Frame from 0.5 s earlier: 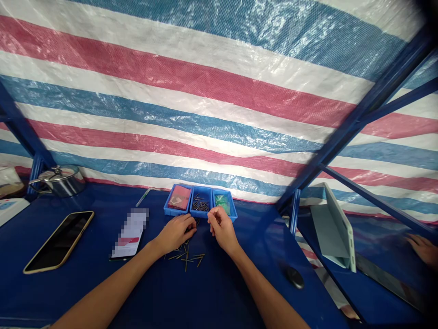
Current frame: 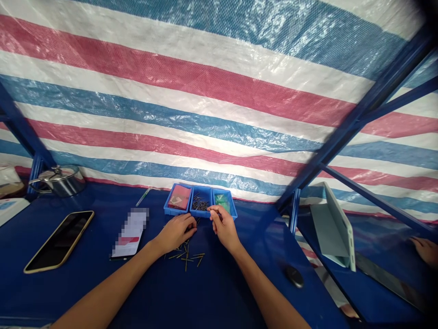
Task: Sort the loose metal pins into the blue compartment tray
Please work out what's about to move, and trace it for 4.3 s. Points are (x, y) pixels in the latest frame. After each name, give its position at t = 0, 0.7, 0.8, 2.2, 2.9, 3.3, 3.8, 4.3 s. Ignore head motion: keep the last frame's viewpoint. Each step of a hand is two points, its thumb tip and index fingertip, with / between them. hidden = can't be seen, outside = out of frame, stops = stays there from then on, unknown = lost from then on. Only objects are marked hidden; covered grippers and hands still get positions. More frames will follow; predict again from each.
thin metal pin: (209, 211) (206, 216) (206, 216) (210, 213) (206, 216) (199, 227) stops
right hand: (212, 210)/(209, 211) (211, 215)/(208, 219) (211, 215)/(208, 218) (211, 210)/(210, 220) (205, 217)/(204, 219) (202, 228)/(201, 227) (204, 229)/(203, 229) (202, 231)/(203, 231)

